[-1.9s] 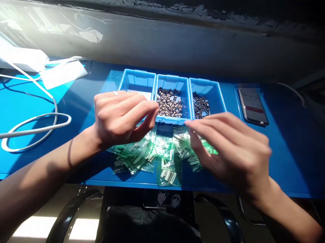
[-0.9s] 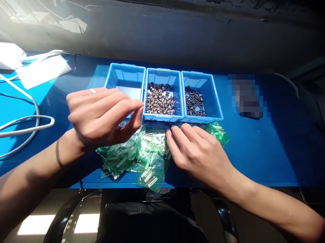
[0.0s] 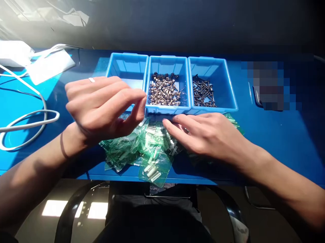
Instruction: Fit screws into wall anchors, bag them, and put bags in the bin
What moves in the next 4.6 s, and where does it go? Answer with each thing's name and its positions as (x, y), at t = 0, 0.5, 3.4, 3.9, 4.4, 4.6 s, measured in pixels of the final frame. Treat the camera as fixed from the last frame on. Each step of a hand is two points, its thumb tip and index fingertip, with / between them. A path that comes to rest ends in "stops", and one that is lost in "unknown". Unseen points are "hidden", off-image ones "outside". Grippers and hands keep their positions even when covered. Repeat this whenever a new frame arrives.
black screw: hidden (186, 111) (167, 123) (168, 120) (214, 67) hidden
left hand: (141, 104)/(143, 99) (147, 127)/(165, 112) unknown
right hand: (182, 121)/(167, 120) (189, 116)/(186, 101) (185, 122)/(167, 121) (183, 138)/(179, 121) (219, 77)/(216, 63) (214, 99)/(209, 87)

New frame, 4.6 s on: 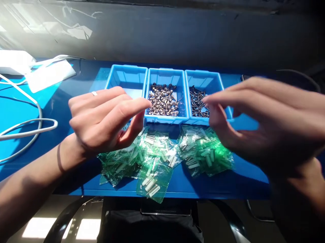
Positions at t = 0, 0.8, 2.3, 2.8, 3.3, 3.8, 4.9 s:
left hand: (141, 112)/(151, 104) (142, 115)/(148, 103) (152, 125)/(163, 113) (152, 149)/(162, 103) (147, 142)/(169, 118) (152, 154)/(160, 102) (152, 154)/(160, 107)
right hand: (212, 111)/(207, 100) (198, 141)/(181, 136) (173, 134)/(173, 137) (169, 135)/(169, 122) (170, 136)/(179, 131) (174, 133)/(180, 123) (177, 133)/(173, 122)

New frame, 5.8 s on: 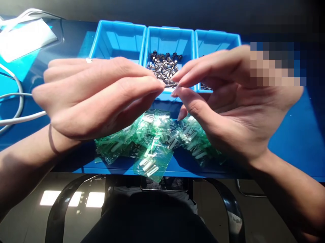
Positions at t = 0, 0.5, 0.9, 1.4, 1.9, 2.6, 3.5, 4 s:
pile of green anchor bags: (137, 142) (137, 142) (137, 142) (129, 128) (131, 134) (139, 132) (135, 132) (136, 132)
pile of green anchor bags: (197, 140) (197, 140) (197, 140) (218, 148) (208, 137) (237, 140) (219, 135) (208, 135)
left hand: (150, 119)/(162, 70) (145, 104)/(163, 80) (147, 101)/(160, 81) (150, 158)/(160, 140) (136, 156)/(138, 128) (148, 160)/(143, 127) (147, 158)/(163, 144) (153, 158)/(160, 130)
right hand: (186, 90)/(183, 83) (187, 96)/(182, 87) (210, 67)/(207, 35) (203, 172)/(206, 150) (205, 148)/(194, 131) (240, 131)/(236, 117) (206, 149)/(196, 134) (196, 160)/(200, 129)

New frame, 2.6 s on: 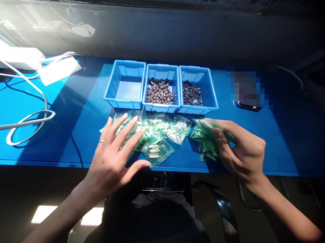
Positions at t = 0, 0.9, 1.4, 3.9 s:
pile of green anchor bags: (208, 138) (199, 136) (192, 137) (193, 141)
left hand: (148, 158)/(145, 131) (147, 156)/(159, 143) (151, 155)/(156, 132) (151, 108)/(159, 101)
right hand: (213, 133)/(207, 123) (193, 149)/(182, 136) (186, 158)/(185, 132) (168, 137)/(157, 131)

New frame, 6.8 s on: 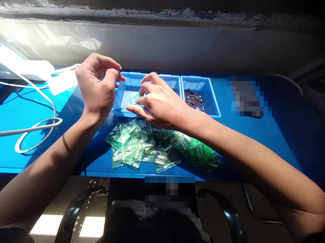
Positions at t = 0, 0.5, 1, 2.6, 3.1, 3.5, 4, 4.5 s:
green bag with screws and anchors: hidden hidden hidden hidden hidden (137, 112) (138, 96) (175, 103)
left hand: (117, 73)/(120, 69) (140, 96)/(140, 87) (150, 96)/(148, 87) unknown
right hand: (128, 107)/(143, 109) (139, 99)/(150, 101) (140, 146)/(145, 150) (143, 119)/(140, 130) (143, 108)/(139, 117) (151, 100)/(128, 104) (161, 93)/(144, 96) (182, 111)/(178, 103)

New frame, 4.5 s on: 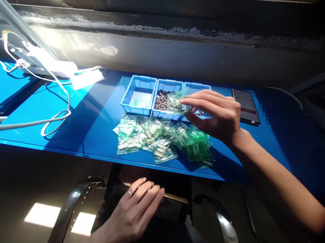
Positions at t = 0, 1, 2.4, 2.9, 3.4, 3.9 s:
green bag with screws and anchors: (177, 102) (182, 101) (172, 81) (169, 99) (174, 92) (180, 90)
left hand: (149, 204)/(164, 191) (135, 184)/(137, 179) (80, 72)/(98, 48) (138, 52)/(147, 51) (133, 77)/(138, 68) (157, 114)/(160, 97)
right hand: (182, 110)/(179, 102) (181, 104)/(182, 103) (188, 95)/(172, 81) (183, 101)/(175, 97) (186, 96)/(190, 78) (192, 93)/(184, 94)

